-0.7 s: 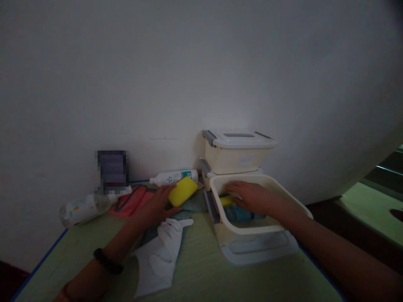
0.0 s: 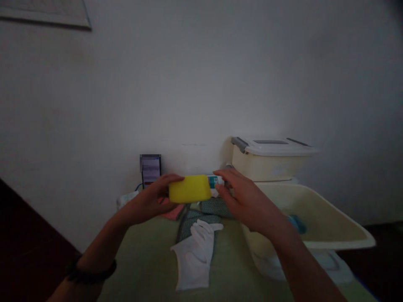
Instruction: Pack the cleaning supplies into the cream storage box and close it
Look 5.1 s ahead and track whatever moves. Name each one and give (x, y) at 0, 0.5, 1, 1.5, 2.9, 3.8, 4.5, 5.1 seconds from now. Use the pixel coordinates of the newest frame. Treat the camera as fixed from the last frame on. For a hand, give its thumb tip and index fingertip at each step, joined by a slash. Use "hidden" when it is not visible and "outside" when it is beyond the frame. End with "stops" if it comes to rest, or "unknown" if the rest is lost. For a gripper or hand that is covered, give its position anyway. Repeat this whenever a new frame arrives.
yellow and green sponge: (190, 189) (185, 189) (187, 194) (202, 189) (201, 197) (202, 196) (200, 208) (200, 204)
left hand: (178, 200)/(184, 179) (161, 168)/(171, 180) (175, 174)/(172, 193) (186, 204)/(186, 173) (193, 218)/(195, 179) (189, 211)/(194, 183) (192, 207)/(192, 214) (194, 216)/(195, 207)
right hand: (220, 185)/(210, 177) (207, 204)/(192, 176) (203, 195)/(195, 175) (201, 207)/(206, 171) (208, 217)/(200, 177) (205, 210)/(199, 180) (206, 205)/(210, 222) (202, 211)/(207, 217)

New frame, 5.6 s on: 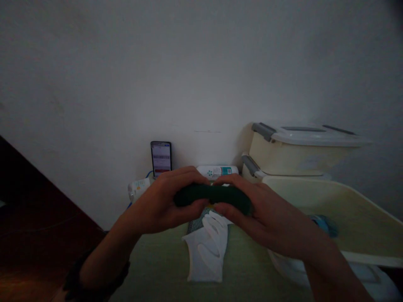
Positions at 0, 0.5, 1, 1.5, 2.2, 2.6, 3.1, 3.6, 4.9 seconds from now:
yellow and green sponge: (214, 195) (218, 186) (219, 186) (223, 187) (225, 185) (225, 187) (226, 187) (223, 189) (226, 189)
left hand: (204, 201)/(212, 189) (205, 204)/(203, 175) (199, 201)/(204, 178) (203, 202)/(208, 182) (199, 206)/(202, 174) (198, 199)/(205, 191) (204, 207)/(206, 172) (204, 207)/(207, 165) (203, 210)/(200, 185)
right hand: (216, 209)/(210, 192) (225, 192)/(222, 182) (226, 193)/(224, 182) (230, 195)/(225, 178) (233, 193)/(226, 172) (232, 191)/(223, 182) (232, 194)/(225, 173) (227, 207)/(222, 175) (231, 211)/(222, 175)

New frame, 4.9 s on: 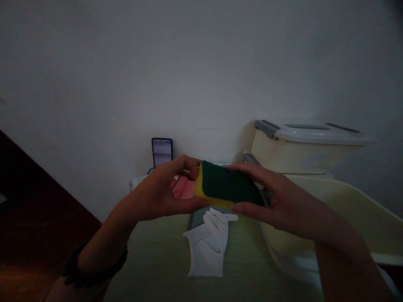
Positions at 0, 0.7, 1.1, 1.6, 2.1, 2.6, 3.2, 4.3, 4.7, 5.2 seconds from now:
yellow and green sponge: (229, 185) (284, 182) (325, 197) (312, 204) (310, 204) (317, 213) (317, 213) (315, 210) stops
left hand: (205, 205)/(202, 180) (214, 193)/(216, 189) (258, 204)/(261, 199) (259, 215)/(274, 203) (261, 216)/(275, 204) (260, 217)/(275, 203) (259, 217)/(273, 205) (235, 202)/(234, 205) (192, 203)/(191, 204) (193, 208)/(196, 209)
right hand: (233, 207)/(225, 171) (289, 202)/(270, 165) (335, 208)/(306, 187) (319, 207)/(297, 201) (311, 205)/(292, 204) (309, 203)/(297, 203) (310, 206)/(300, 205) (294, 194)/(291, 199) (228, 203)/(227, 208) (210, 220)/(206, 216)

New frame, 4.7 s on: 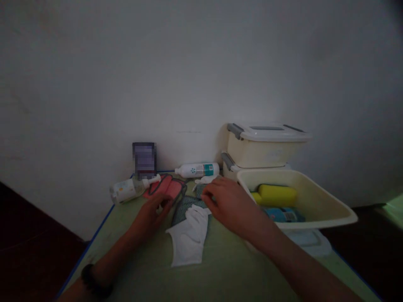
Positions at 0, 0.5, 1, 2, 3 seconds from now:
green textured cleaning cloth: (184, 210) (184, 210) (185, 209) (169, 192) (190, 205)
white glove: (189, 237) (186, 242) (188, 241) (189, 244) (203, 253)
left hand: (173, 202)/(174, 204) (175, 208)/(179, 209) (178, 217)/(181, 208) (157, 194)/(157, 191) (180, 225)/(179, 221)
right hand: (203, 197)/(203, 203) (191, 216)/(188, 213) (196, 212)/(193, 211) (195, 224)/(194, 218) (200, 221)/(194, 213)

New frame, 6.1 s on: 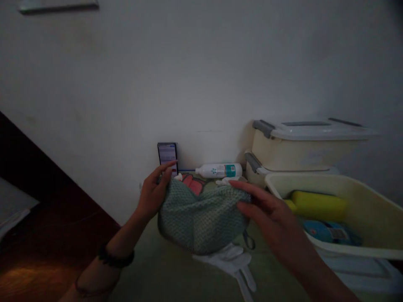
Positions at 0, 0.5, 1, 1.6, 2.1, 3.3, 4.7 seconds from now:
green textured cleaning cloth: (203, 216) (245, 189) (249, 194) (233, 185) (233, 186) (237, 184) (243, 179)
left hand: (174, 170)/(175, 163) (195, 178)/(191, 147) (190, 172)/(180, 132) (194, 167)/(190, 144) (190, 167)/(188, 149) (186, 154)/(182, 132) (189, 153)/(187, 152)
right hand: (238, 202)/(229, 182) (324, 147)/(327, 119) (313, 195)/(281, 147) (285, 175)/(272, 159) (279, 180)/(268, 154) (291, 157)/(284, 144) (297, 144)/(299, 148)

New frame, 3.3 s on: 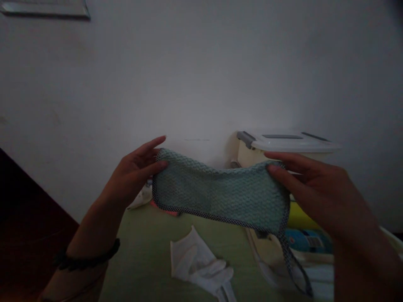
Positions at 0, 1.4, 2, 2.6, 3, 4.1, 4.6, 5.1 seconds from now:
green textured cleaning cloth: (217, 194) (223, 188) (223, 170) (216, 179) (217, 163) (214, 177) (210, 185) (223, 186)
left hand: (168, 162)/(166, 140) (171, 162)/(170, 160) (167, 155)/(170, 159) (153, 143)/(159, 155) (151, 143)/(153, 145) (166, 163)/(164, 155) (159, 163)/(159, 168) (171, 158)/(174, 162)
right hand: (266, 167)/(261, 154) (270, 156)/(274, 159) (274, 158)/(273, 153) (291, 153)/(287, 164) (289, 156)/(281, 153) (268, 164)/(272, 147) (271, 158)/(266, 160) (268, 158)/(263, 160)

